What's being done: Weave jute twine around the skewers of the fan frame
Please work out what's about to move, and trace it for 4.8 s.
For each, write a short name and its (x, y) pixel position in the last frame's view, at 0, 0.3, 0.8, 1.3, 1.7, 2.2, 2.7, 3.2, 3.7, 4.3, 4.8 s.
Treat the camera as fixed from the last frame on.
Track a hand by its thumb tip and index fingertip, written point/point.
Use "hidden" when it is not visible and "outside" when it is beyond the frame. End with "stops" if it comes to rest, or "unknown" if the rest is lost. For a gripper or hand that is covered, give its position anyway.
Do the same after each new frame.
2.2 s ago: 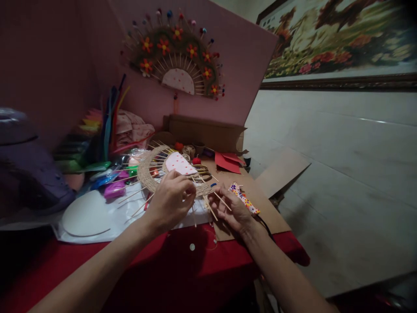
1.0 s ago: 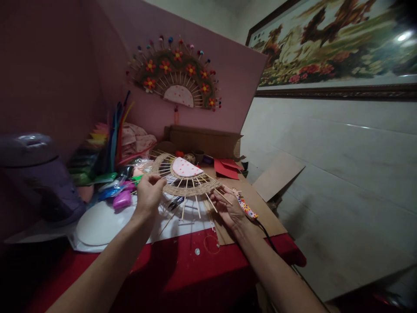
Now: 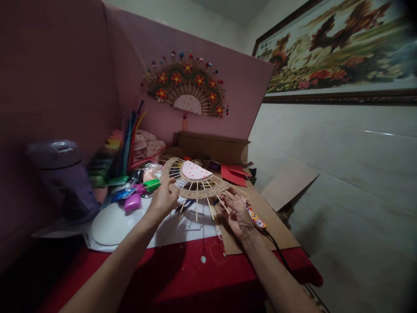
skewer fan frame with jute weave: (194, 180) (196, 180) (189, 171) (183, 179) (181, 182) (181, 182) (181, 183) (182, 183) (182, 186) stops
right hand: (225, 198)/(230, 189) (227, 197)/(232, 196) (225, 197)/(226, 197) (218, 203)/(219, 206) (214, 208)/(213, 218) (238, 221)/(238, 234) (227, 212)/(230, 222) (209, 202)/(211, 204) (209, 208)/(208, 212) (207, 212)/(206, 214) (204, 215)/(203, 217)

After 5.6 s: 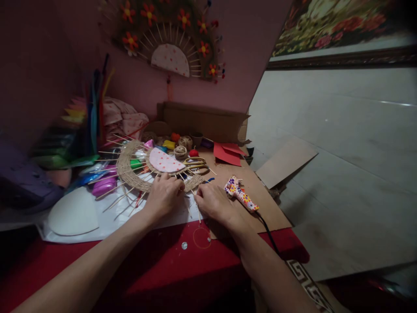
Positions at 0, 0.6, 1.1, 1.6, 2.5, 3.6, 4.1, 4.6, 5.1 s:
floral-patterned hot glue gun: (240, 194) (240, 194) (240, 194) (240, 194) (238, 191) (221, 192) (219, 191) (219, 190) (213, 187)
left hand: (180, 191)/(182, 192) (186, 188)/(185, 191) (188, 187)/(186, 191) (187, 188)/(186, 193) (187, 189)/(184, 192) (189, 187)/(185, 192) (187, 187)/(184, 191) stops
right hand: (199, 193)/(198, 196) (197, 195)/(197, 199) (199, 195)/(197, 197) (207, 187)/(208, 196) (235, 196)/(242, 187) (220, 194)/(222, 205) (213, 198)/(215, 202) (212, 205)/(210, 200) (204, 198)/(213, 199)

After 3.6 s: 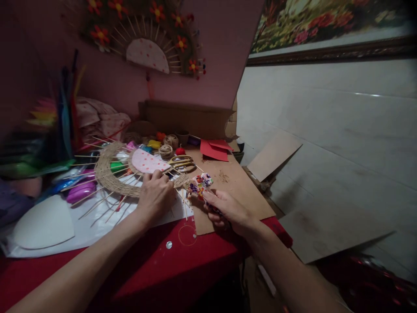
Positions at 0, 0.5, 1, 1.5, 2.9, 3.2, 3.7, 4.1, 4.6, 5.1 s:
floral-patterned hot glue gun: (202, 189) (200, 188) (200, 187) (193, 185) stops
right hand: (202, 191)/(206, 202) (196, 196)/(199, 199) (194, 202)/(194, 198) (186, 196)/(196, 197) (185, 195)/(196, 199) (183, 197)/(195, 199) stops

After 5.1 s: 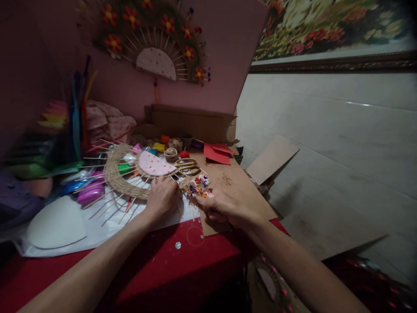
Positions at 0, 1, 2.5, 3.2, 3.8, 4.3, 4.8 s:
floral-patterned hot glue gun: (202, 187) (229, 183) (233, 186) stops
left hand: (177, 189)/(176, 193) (177, 188)/(176, 192) (178, 187)/(176, 191) (181, 191)/(178, 196) (182, 195)/(179, 201) (181, 196)/(181, 199) (180, 192)/(184, 193)
right hand: (194, 200)/(205, 201) (227, 187)/(232, 183) (184, 200)/(186, 192) (182, 195)/(187, 192) stops

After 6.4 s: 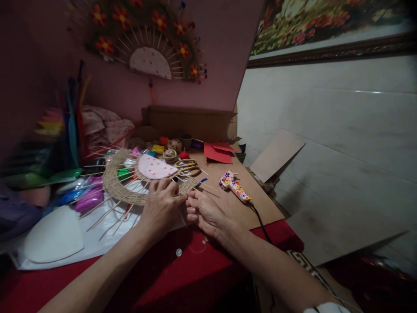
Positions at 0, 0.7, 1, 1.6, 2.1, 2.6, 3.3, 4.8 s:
skewer fan frame with jute weave: (150, 180) (149, 180) (149, 181) (149, 184) (148, 183) (149, 185) (150, 184) (146, 189)
left hand: (182, 199)/(186, 201) (183, 202)/(185, 203) (181, 200)/(186, 202) (174, 188)/(174, 191) (182, 194)/(182, 198) (185, 200)/(188, 199) (182, 201)/(193, 197) (187, 203)/(183, 208)
right hand: (183, 200)/(188, 196) (182, 203)/(187, 201) (191, 205)/(193, 214) (199, 197)/(200, 197) (199, 194)/(197, 197) (194, 206)/(197, 202) (193, 206)/(196, 198) unknown

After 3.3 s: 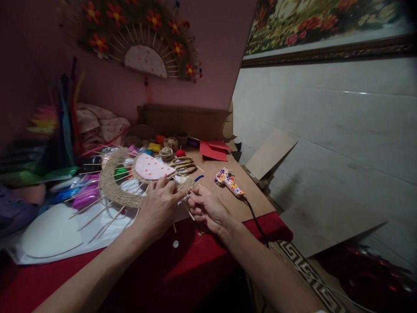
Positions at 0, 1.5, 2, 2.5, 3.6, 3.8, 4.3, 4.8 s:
skewer fan frame with jute weave: (147, 180) (143, 185) (142, 188) (140, 191) (141, 188) (148, 188) (148, 187) (152, 176)
left hand: (178, 197)/(189, 193) (183, 198)/(180, 203) (187, 203)/(181, 204) (179, 199)/(179, 202) (156, 181)/(164, 179) (138, 169)/(142, 169) (101, 177)/(101, 174) (110, 174)/(112, 176)

